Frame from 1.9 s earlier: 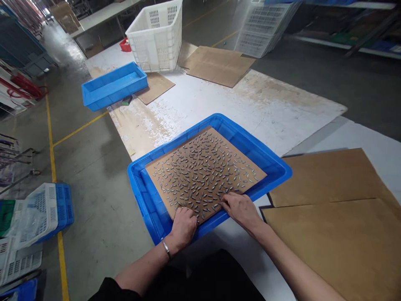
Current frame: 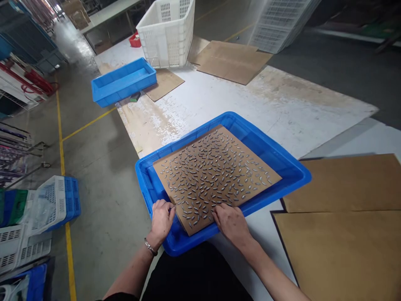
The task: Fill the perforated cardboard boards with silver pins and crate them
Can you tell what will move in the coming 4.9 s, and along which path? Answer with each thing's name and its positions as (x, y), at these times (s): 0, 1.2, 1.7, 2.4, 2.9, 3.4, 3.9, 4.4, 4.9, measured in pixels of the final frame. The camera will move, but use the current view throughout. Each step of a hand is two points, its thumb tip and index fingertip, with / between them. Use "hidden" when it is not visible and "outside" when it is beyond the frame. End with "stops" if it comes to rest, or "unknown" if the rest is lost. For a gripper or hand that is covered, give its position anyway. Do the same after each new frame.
left hand: (173, 207)/(174, 211) (177, 196)/(179, 199) (168, 197)/(170, 199) (165, 204)/(169, 202) (163, 201)/(165, 198) (159, 204)/(158, 198) (160, 208)/(156, 200) stops
right hand: (215, 211)/(217, 217) (212, 214)/(211, 219) (196, 191)/(196, 196) (177, 167)/(178, 169) (175, 179)/(175, 184) (238, 263)/(234, 266) (273, 177)/(270, 179) (272, 177)/(269, 181) (256, 165)/(252, 166)

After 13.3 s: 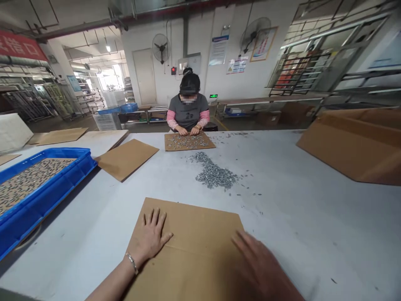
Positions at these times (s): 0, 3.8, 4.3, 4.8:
brown cardboard sheet: (188, 255) (227, 248) stops
handful of silver pins: hidden (200, 205) (204, 215) (209, 228)
right hand: (234, 267)/(227, 242) (194, 201)/(194, 197) unknown

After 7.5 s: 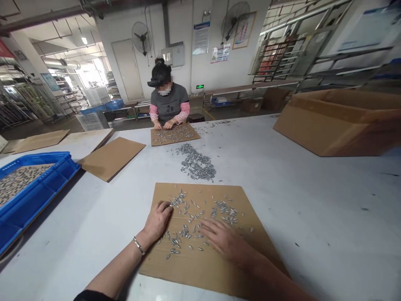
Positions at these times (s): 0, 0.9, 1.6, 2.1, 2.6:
left hand: (174, 215)/(178, 211) (168, 198)/(172, 198) (177, 247)/(183, 240) (191, 247)/(199, 240) (172, 205)/(178, 202)
right hand: (207, 236)/(195, 230) (211, 218)/(202, 216) (199, 244)/(191, 242) (225, 245)/(211, 240) (213, 225)/(204, 223)

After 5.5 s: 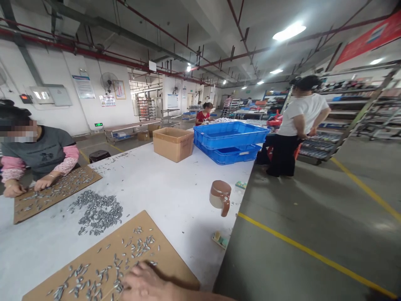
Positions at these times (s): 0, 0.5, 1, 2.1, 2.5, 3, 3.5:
handful of silver pins: (110, 272) (109, 271) outside stops
handful of silver pins: hidden hidden hidden (115, 222) (121, 213) (115, 248) (133, 237)
right hand: outside (145, 262)/(141, 258) unknown

